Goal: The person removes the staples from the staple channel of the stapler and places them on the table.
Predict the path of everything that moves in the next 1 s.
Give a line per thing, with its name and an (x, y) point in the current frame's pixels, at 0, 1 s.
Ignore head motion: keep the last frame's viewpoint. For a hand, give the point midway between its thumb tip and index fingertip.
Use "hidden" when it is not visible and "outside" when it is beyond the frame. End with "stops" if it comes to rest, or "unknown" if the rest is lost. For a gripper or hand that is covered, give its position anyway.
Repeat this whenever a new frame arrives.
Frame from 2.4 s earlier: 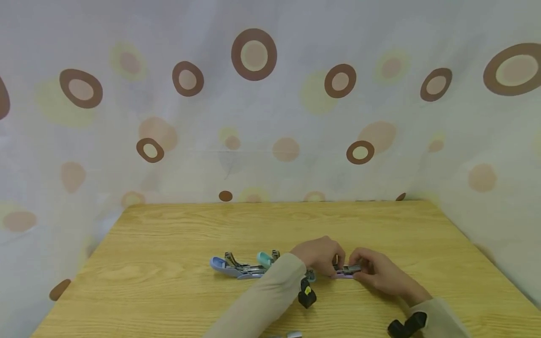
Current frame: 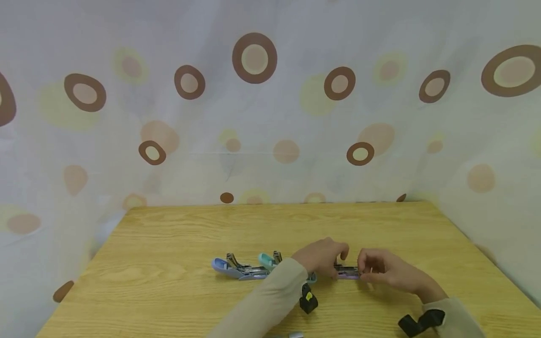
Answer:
right hand: (363, 269) (327, 314)

